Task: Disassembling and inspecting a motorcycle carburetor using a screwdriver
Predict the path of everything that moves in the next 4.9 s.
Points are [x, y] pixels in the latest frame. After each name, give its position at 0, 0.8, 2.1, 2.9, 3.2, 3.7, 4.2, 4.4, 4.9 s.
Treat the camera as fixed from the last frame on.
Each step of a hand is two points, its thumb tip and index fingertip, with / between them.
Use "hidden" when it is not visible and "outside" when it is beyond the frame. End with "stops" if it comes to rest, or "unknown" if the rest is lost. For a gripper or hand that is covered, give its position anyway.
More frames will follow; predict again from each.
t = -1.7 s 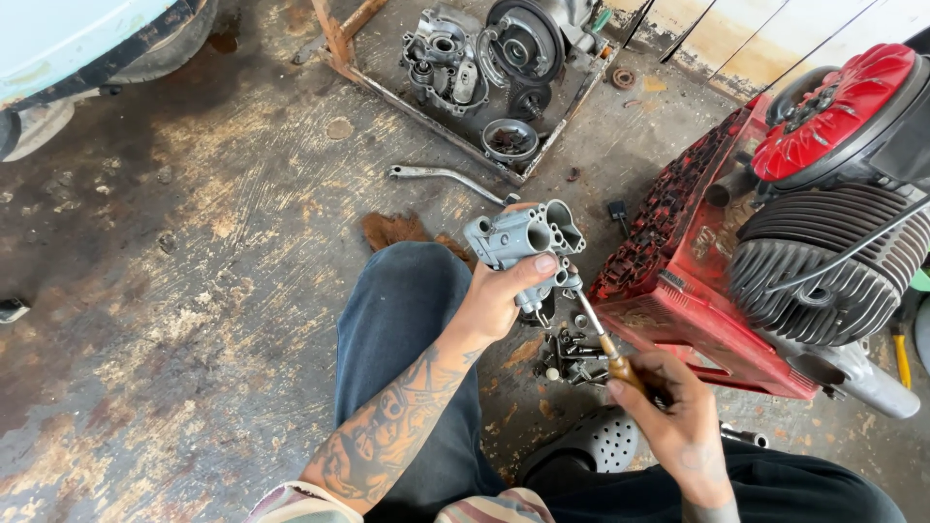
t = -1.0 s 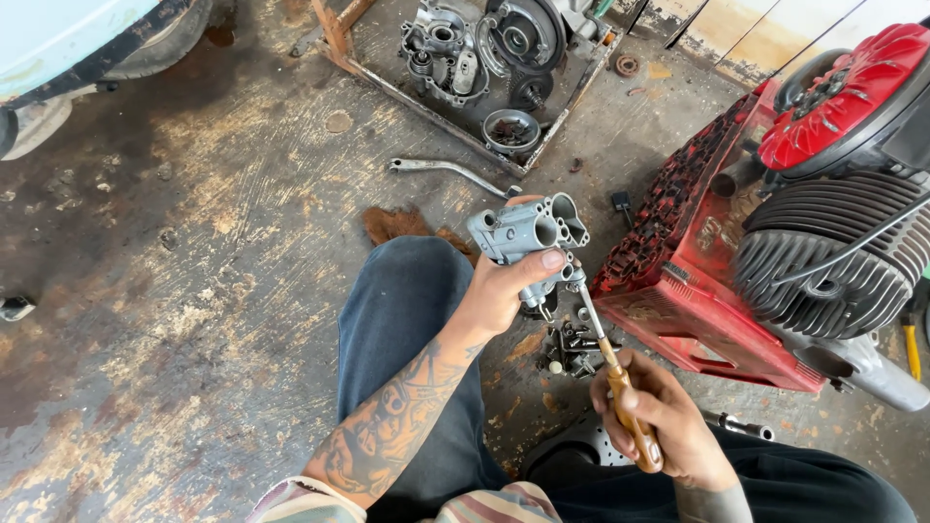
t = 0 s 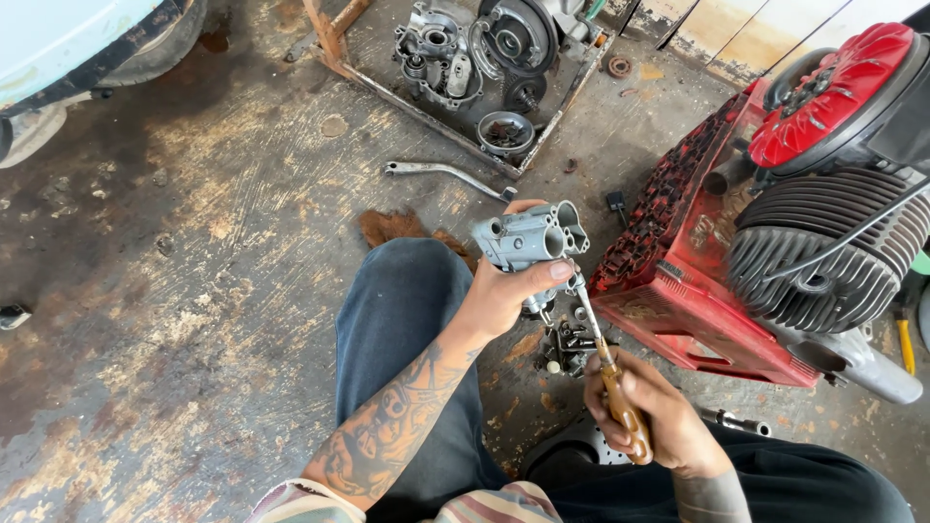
flathead screwdriver with amber handle: [609, 370] [619, 378] [625, 361] [612, 383] [611, 379] [617, 359] [614, 361] [615, 358] [605, 363]
left hand: [563, 271]/[554, 210] [569, 277]/[563, 215] [572, 279]/[565, 215] [570, 281]/[565, 214] [568, 274]/[562, 214] [566, 265]/[553, 223] [572, 259]/[557, 231] [580, 265]/[554, 217] [577, 271]/[556, 212]
right hand: [622, 374]/[592, 372] [637, 365]/[605, 397] [612, 379]/[611, 363] [622, 386]/[582, 360] [607, 408]/[607, 380] [614, 394]/[622, 348] [618, 384]/[610, 339] [615, 379]/[610, 327] [609, 384]/[595, 336]

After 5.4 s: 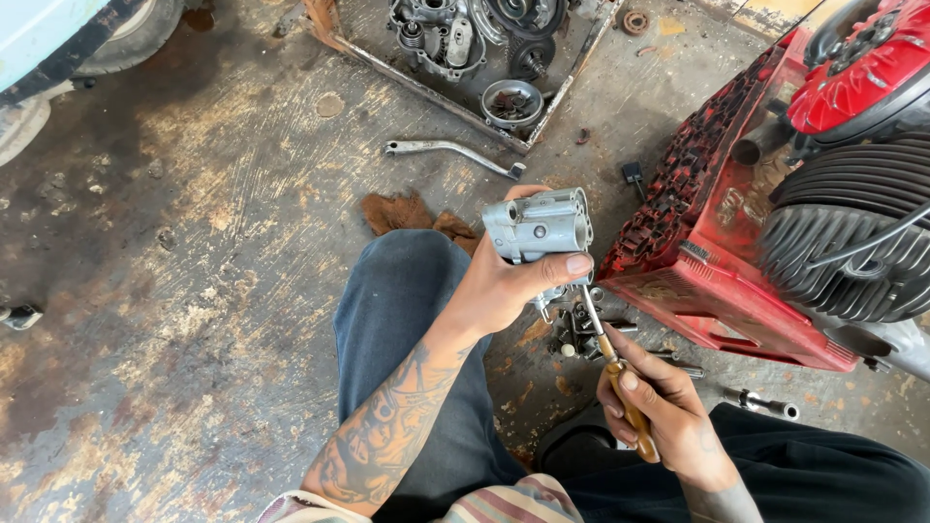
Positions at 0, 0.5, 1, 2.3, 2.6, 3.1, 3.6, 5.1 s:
grey metal carburetor body: [541, 232] [544, 230] [554, 253] [607, 299] [623, 294] [617, 295] [632, 308] [633, 307]
flathead screwdriver with amber handle: [613, 368] [612, 368] [717, 341] [714, 303] [745, 294] [734, 293] [741, 309] [731, 310]
left hand: [580, 269]/[561, 196] [584, 269]/[567, 197] [535, 260]/[569, 232] [569, 299]/[612, 281] [607, 297]/[634, 310] [604, 269]/[635, 308] [618, 278]/[652, 322] [617, 279]/[647, 326]
right hand: [624, 378]/[601, 330] [625, 378]/[599, 329] [705, 363]/[691, 318] [685, 342]/[676, 306] [709, 326]/[702, 294] [710, 318]/[690, 302] [712, 339]/[702, 322] [699, 334]/[692, 320]

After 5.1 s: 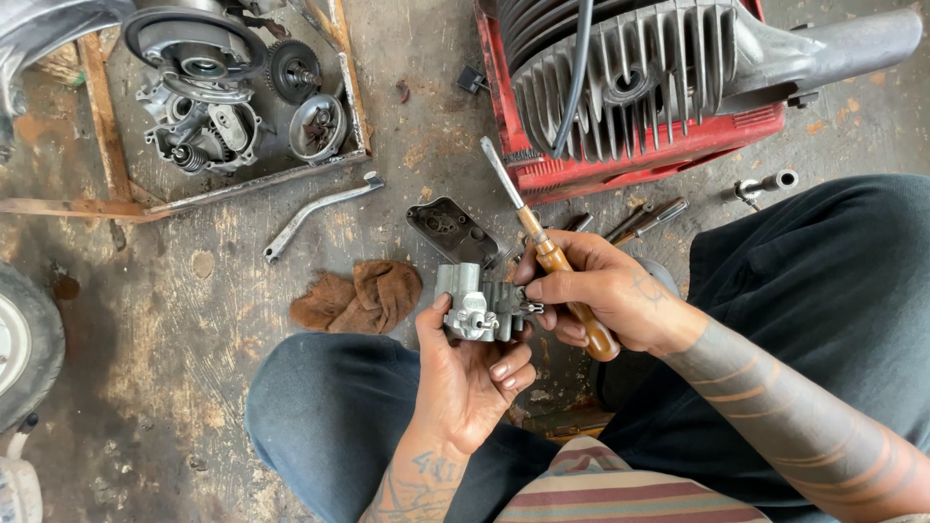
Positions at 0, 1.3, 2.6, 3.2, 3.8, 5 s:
grey metal carburetor body: [481, 304] [293, 350] [358, 337] [372, 316] [370, 327] [366, 322]
flathead screwdriver with amber handle: [545, 248] [545, 312] [521, 335] stops
left hand: [444, 296]/[511, 304] [232, 372]/[300, 322] [292, 344]/[324, 281] [293, 312]/[358, 268] [299, 313]/[352, 280] [303, 303]/[345, 295]
right hand: [539, 291]/[528, 280] [556, 304]/[559, 304] [515, 302]/[509, 292] [484, 284]/[476, 271] [570, 261]/[566, 249] [580, 263]/[570, 255]

